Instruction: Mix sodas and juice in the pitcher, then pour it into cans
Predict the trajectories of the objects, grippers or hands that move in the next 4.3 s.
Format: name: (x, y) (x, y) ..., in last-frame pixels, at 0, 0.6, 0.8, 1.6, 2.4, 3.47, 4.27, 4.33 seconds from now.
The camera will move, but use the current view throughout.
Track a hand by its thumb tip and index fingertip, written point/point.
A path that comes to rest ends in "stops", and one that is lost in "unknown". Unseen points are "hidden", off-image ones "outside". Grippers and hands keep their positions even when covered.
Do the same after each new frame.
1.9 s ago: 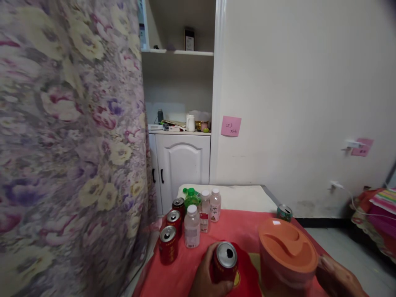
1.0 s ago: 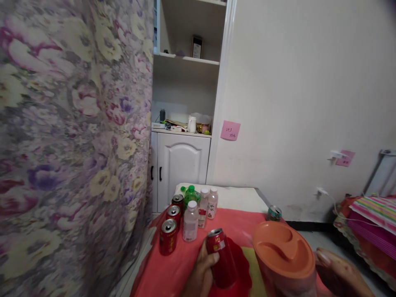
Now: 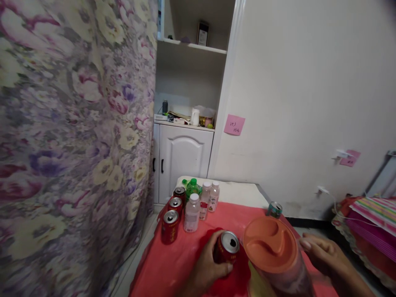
right hand: (301, 236)/(321, 256) (291, 233)/(312, 250) (291, 234)/(311, 250) (291, 232)/(313, 249) (292, 231)/(315, 247) stops

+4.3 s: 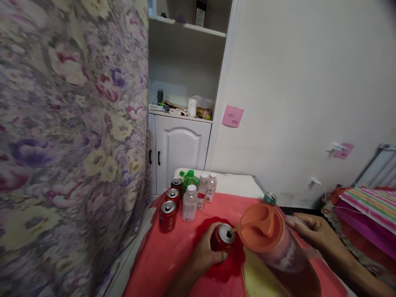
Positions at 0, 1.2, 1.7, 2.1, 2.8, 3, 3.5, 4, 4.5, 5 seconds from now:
right hand: (285, 219)/(307, 234) (285, 220)/(304, 235) (285, 217)/(302, 234) (286, 216)/(304, 233) (285, 215)/(305, 230) (284, 214)/(303, 230) (284, 216)/(302, 230) (283, 218)/(304, 230) (281, 217)/(303, 231) (279, 223)/(297, 238)

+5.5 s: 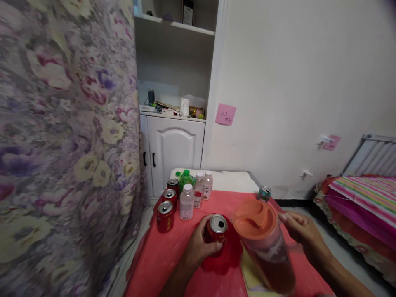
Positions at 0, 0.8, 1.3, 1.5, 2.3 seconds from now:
clear pitcher with orange lid: (264, 243) (266, 222) stops
left hand: (223, 246)/(217, 218) (220, 235)/(213, 215) (222, 238)/(215, 217) (223, 237)/(215, 216) (225, 242)/(218, 218)
right hand: (280, 214)/(297, 230) (292, 215)/(295, 230) (293, 221)/(291, 233) (292, 224)/(286, 223) (238, 274)/(239, 250)

